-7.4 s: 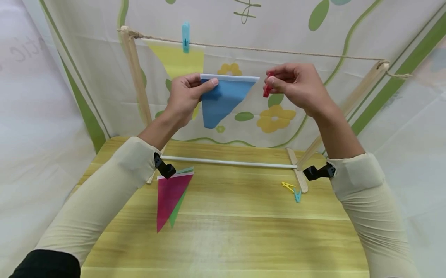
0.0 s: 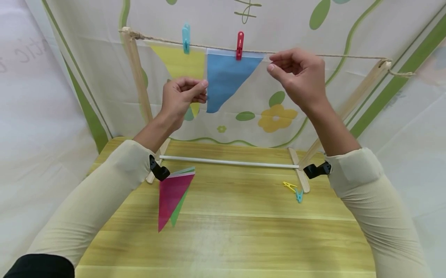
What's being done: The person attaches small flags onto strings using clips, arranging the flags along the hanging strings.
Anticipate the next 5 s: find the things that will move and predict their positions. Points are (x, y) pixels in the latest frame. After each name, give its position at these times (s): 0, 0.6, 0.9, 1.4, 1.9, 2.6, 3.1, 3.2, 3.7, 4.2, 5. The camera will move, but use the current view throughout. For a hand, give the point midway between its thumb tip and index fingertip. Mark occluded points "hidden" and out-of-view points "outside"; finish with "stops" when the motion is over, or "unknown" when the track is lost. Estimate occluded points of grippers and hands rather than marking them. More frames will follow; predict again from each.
left hand: (206, 81) (201, 90) (200, 97) (198, 106) (194, 119) (189, 128) (184, 135) (183, 138) (181, 144) (180, 149) (179, 160)
right hand: (271, 60) (271, 78) (272, 88) (274, 104) (275, 118) (276, 131) (279, 139) (280, 141) (287, 151) (290, 162) (296, 180)

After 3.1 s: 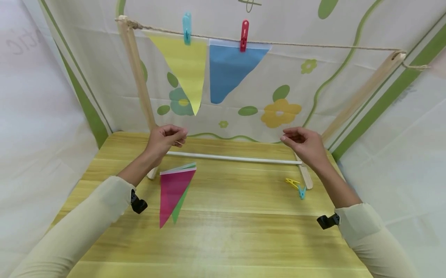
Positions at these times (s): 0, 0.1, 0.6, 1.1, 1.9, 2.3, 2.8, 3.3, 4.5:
left hand: (185, 131) (185, 134) (182, 140) (181, 146) (180, 156) (178, 163) (176, 171) (175, 173) (180, 168)
right hand: (283, 135) (285, 137) (291, 148) (294, 159) (299, 177) (305, 184) (306, 190) (301, 192) (294, 187)

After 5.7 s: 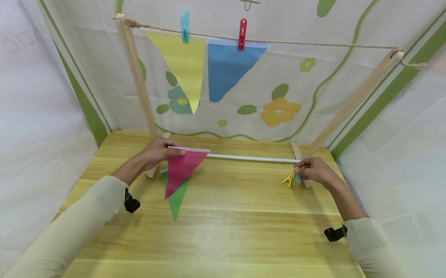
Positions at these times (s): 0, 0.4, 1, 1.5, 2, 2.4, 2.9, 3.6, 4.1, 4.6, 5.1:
pink triangular flag: (183, 168) (185, 158) (191, 145) (196, 139) (199, 131) (202, 129) (205, 126) (216, 129) (227, 126) (233, 118) (237, 112)
light blue clothespin: (298, 178) (299, 170) (299, 160) (298, 152) (295, 143) (295, 138) (294, 132) (290, 121) (287, 111) (285, 102) (286, 95)
left hand: (184, 152) (185, 144) (188, 134) (193, 127) (194, 120) (197, 114) (198, 112) (212, 114) (222, 111) (228, 103) (233, 95)
right hand: (298, 169) (299, 161) (299, 152) (297, 145) (295, 136) (294, 129) (292, 124) (288, 113) (284, 103) (283, 94) (284, 85)

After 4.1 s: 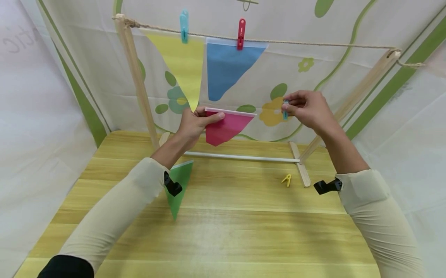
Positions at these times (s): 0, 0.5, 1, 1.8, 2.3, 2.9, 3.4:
pink triangular flag: (226, 126) (232, 118) (236, 111) (243, 101) (245, 99) (249, 95) (255, 95)
light blue clothespin: (286, 110) (284, 102) (285, 94) (290, 81) (292, 74) (293, 66) (294, 59)
left hand: (221, 111) (227, 103) (232, 95) (239, 83) (242, 80) (245, 77) (253, 75)
right hand: (283, 103) (282, 94) (283, 85) (290, 71) (293, 63) (293, 53) (293, 46)

